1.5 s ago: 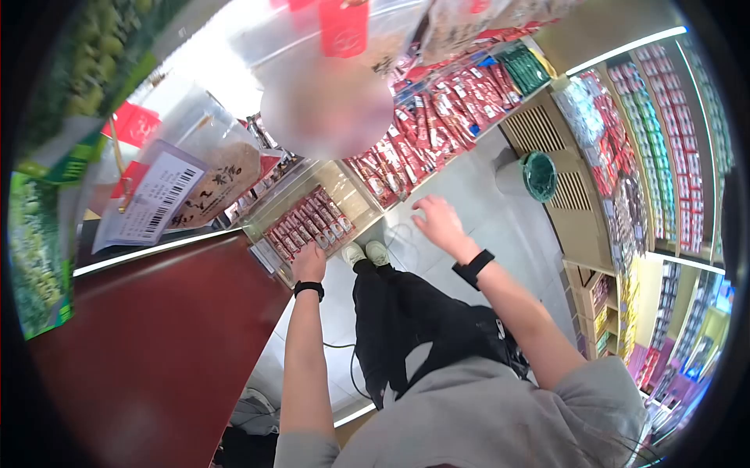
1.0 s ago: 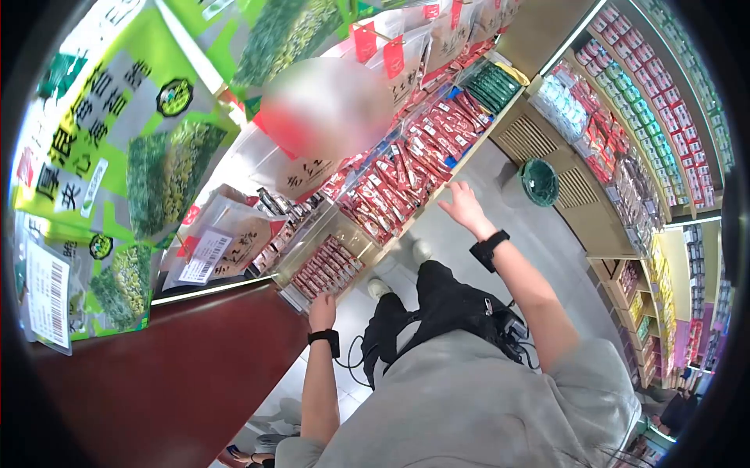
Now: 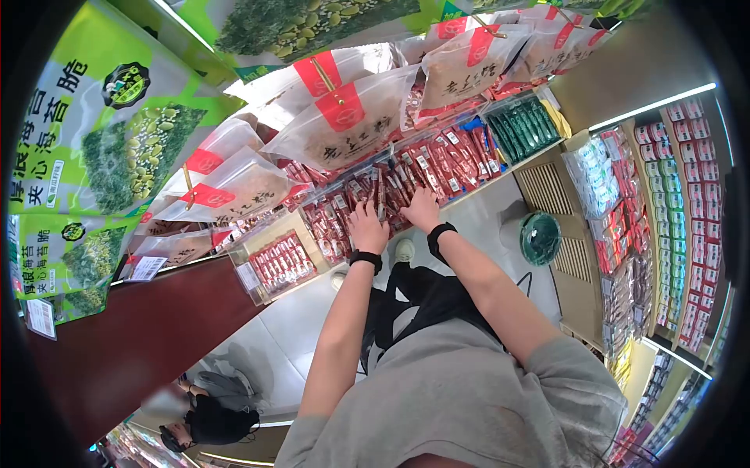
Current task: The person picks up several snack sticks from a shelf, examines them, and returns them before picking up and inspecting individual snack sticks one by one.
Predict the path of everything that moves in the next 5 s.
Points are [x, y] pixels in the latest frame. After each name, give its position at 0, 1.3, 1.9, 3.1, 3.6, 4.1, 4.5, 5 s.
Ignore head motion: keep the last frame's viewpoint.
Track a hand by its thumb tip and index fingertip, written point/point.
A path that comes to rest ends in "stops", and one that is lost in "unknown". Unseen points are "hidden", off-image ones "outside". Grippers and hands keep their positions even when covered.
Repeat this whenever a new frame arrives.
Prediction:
bunch of red snack sticks: hidden [408, 196] [233, 310] [260, 299] [247, 314] [278, 299] [267, 304] [377, 294]
red snack stick: hidden hidden hidden [226, 315] [242, 307] [262, 283] [274, 269] [307, 241]
left hand: [384, 222]/[370, 200] [333, 292]/[331, 277] [220, 323]/[197, 290] [231, 350]/[239, 356] [238, 313]/[241, 303] [249, 278]/[254, 271] [274, 262]/[276, 261] [306, 234]/[301, 232]
right hand: [403, 210]/[418, 190] [413, 210]/[420, 203] [248, 328]/[237, 297] [256, 319]/[248, 284] [255, 325]/[236, 306] [283, 310]/[273, 292] [289, 317]/[278, 302] [369, 309]/[377, 294]

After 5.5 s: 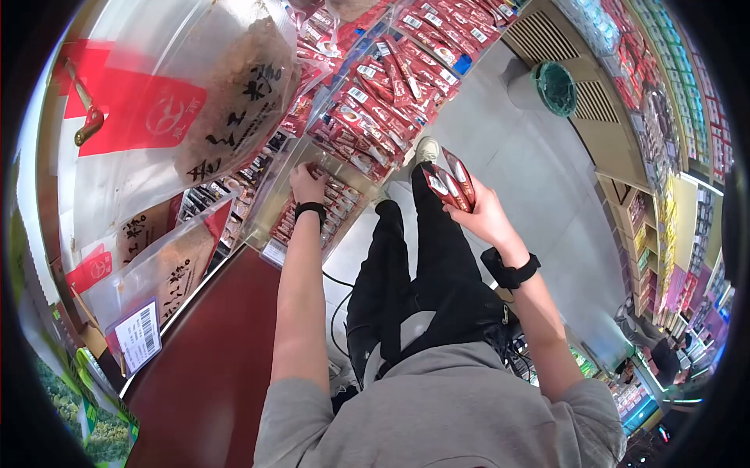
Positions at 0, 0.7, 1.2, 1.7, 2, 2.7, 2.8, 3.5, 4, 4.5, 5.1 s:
bunch of red snack sticks: [450, 185] [387, 191] [350, 208] [408, 167] [437, 177] [441, 183] [437, 183] [344, 229] [387, 214] [426, 151] [450, 183]
red snack stick: hidden hidden [338, 230] [306, 197] [321, 169] [326, 167] hidden hidden hidden hidden hidden
red snack stick: hidden hidden hidden hidden hidden hidden hidden hidden [377, 253] [320, 217] [336, 168]
left hand: [324, 176]/[309, 163] [362, 191]/[357, 177] [306, 213]/[313, 210] [294, 189]/[294, 191] [323, 164]/[306, 155] [325, 169]/[318, 150] [322, 166]/[313, 150] [325, 223]/[324, 219] [376, 265]/[374, 254] [318, 206]/[319, 209] [343, 167]/[339, 172]
right hand: [451, 210]/[452, 187] [378, 209]/[373, 193] [354, 236]/[350, 213] [400, 192]/[402, 180] [433, 201]/[435, 190] [436, 202]/[436, 193] [432, 200]/[429, 194] [353, 252]/[351, 243] [391, 239]/[388, 236] [411, 175]/[405, 163] [439, 206]/[434, 199]

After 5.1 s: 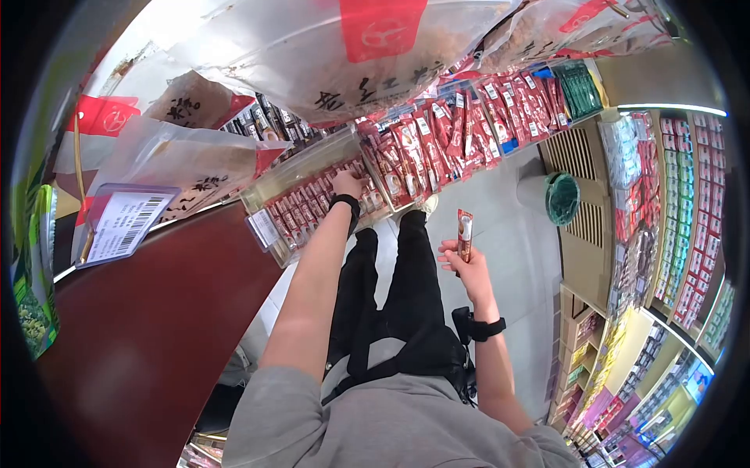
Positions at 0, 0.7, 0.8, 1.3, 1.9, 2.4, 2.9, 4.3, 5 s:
bunch of red snack sticks: [465, 236] [460, 232] [458, 229] [446, 224] [375, 243] [340, 239] [325, 205] [303, 205] hidden
left hand: [365, 180]/[359, 182] [351, 175]/[344, 165] [338, 178]/[332, 160] [342, 193]/[328, 162] [357, 235]/[355, 222] [297, 245]/[297, 227] [329, 205]/[339, 206] [311, 193]/[311, 186] [357, 208]/[358, 201]
right hand: [448, 251]/[445, 244] [445, 250]/[440, 243] [445, 247]/[441, 240] [444, 238]/[438, 233] [392, 261]/[385, 249] [381, 238]/[377, 232] [341, 207]/[340, 201] [416, 191]/[427, 178] [405, 177]/[423, 174]

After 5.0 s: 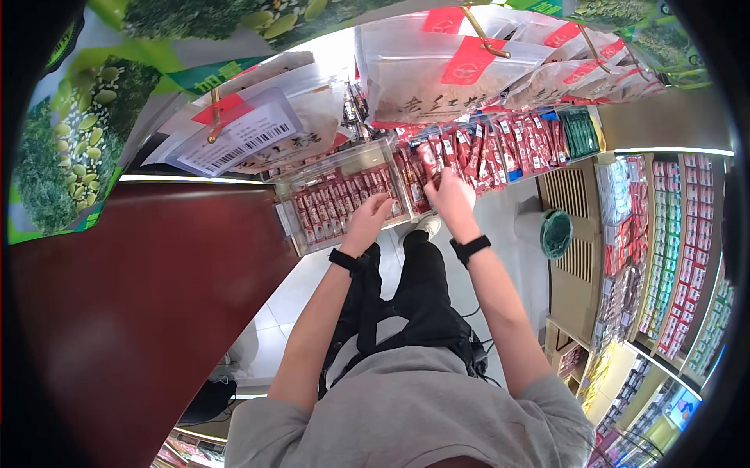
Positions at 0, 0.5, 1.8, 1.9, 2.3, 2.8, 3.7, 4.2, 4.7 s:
red snack stick: [430, 163] [380, 203] [379, 193] [380, 192] [359, 185] [360, 174] [350, 179] hidden hidden
left hand: [390, 203]/[390, 198] [362, 193]/[373, 189] [370, 191]/[371, 192] [371, 190]/[371, 190] [349, 171]/[350, 171] [356, 161]/[356, 167] [353, 167]/[352, 165] [381, 197]/[383, 190] [429, 275]/[436, 267]
right hand: [432, 184]/[447, 184] [405, 200]/[414, 192] [392, 189]/[394, 188] [393, 190]/[395, 186] [441, 213]/[439, 206] [476, 248]/[473, 243] [467, 237]/[463, 231] [432, 195]/[447, 180] [436, 178]/[440, 175]

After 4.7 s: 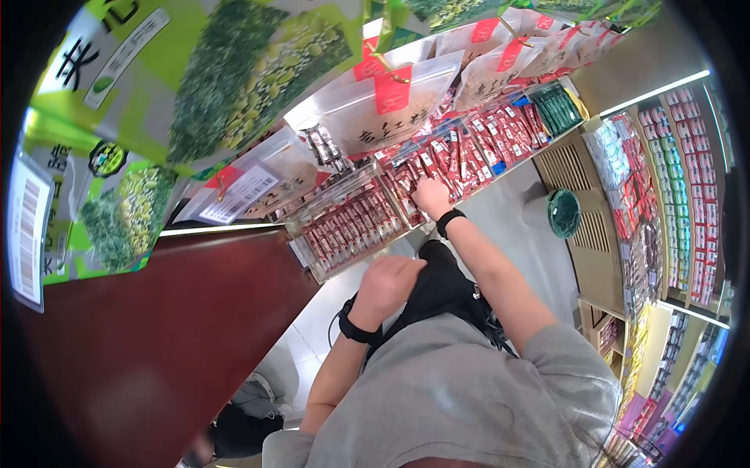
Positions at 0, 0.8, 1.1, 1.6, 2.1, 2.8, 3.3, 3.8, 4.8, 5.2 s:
red snack stick: [422, 173] [395, 211] [399, 221] [385, 244] [367, 218] [377, 211] [374, 212] hidden hidden hidden
red snack stick: hidden hidden hidden hidden hidden [455, 153] [454, 155] [449, 150] [364, 213] [369, 211]
left hand: [414, 273]/[417, 265] [410, 227]/[405, 217] [410, 230]/[407, 221] [384, 238]/[386, 240] [373, 215]/[372, 218] [381, 217]/[380, 219] [379, 220]/[379, 221] [390, 208]/[390, 205] [368, 212]/[366, 215] [377, 215]/[368, 217]
right hand: [421, 189]/[425, 185] [415, 244]/[421, 224] [435, 241]/[434, 233] [453, 225]/[450, 223] [459, 234]/[458, 229] [471, 195]/[471, 191] [455, 161]/[468, 163] [456, 163]/[466, 161] [415, 211]/[416, 208] [458, 167]/[463, 160]

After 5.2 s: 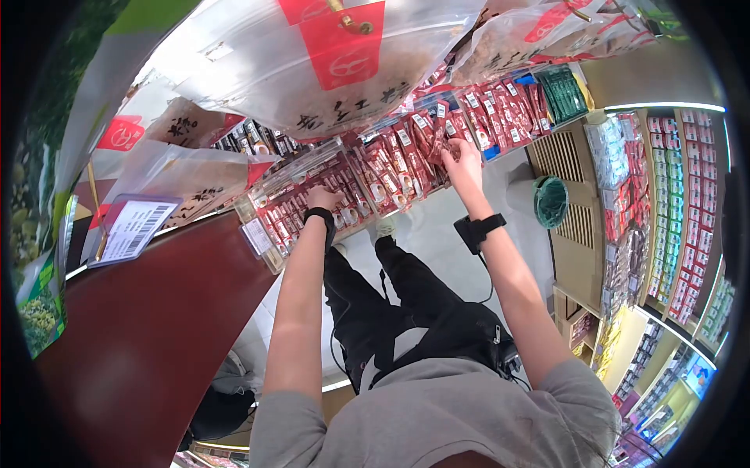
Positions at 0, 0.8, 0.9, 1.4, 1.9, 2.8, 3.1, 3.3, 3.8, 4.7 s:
red snack stick: hidden [445, 122] [442, 123] [395, 203] [357, 239] [325, 195] [329, 193] [329, 193] [328, 195] hidden
left hand: [342, 197]/[331, 199] [342, 196]/[330, 197] [340, 197]/[329, 197] [355, 201]/[358, 194] [343, 225]/[348, 230] [331, 193]/[325, 200] [336, 191]/[329, 197] [335, 191]/[329, 196] [336, 192]/[328, 195] [322, 215]/[320, 211]
right hand: [444, 152]/[451, 144] [433, 136]/[453, 121] [434, 135]/[454, 123] [399, 197]/[391, 214] [355, 235]/[351, 249] [391, 224]/[387, 218] [391, 229]/[387, 222] [391, 228]/[387, 221] [409, 203]/[408, 195] [416, 149]/[425, 147]

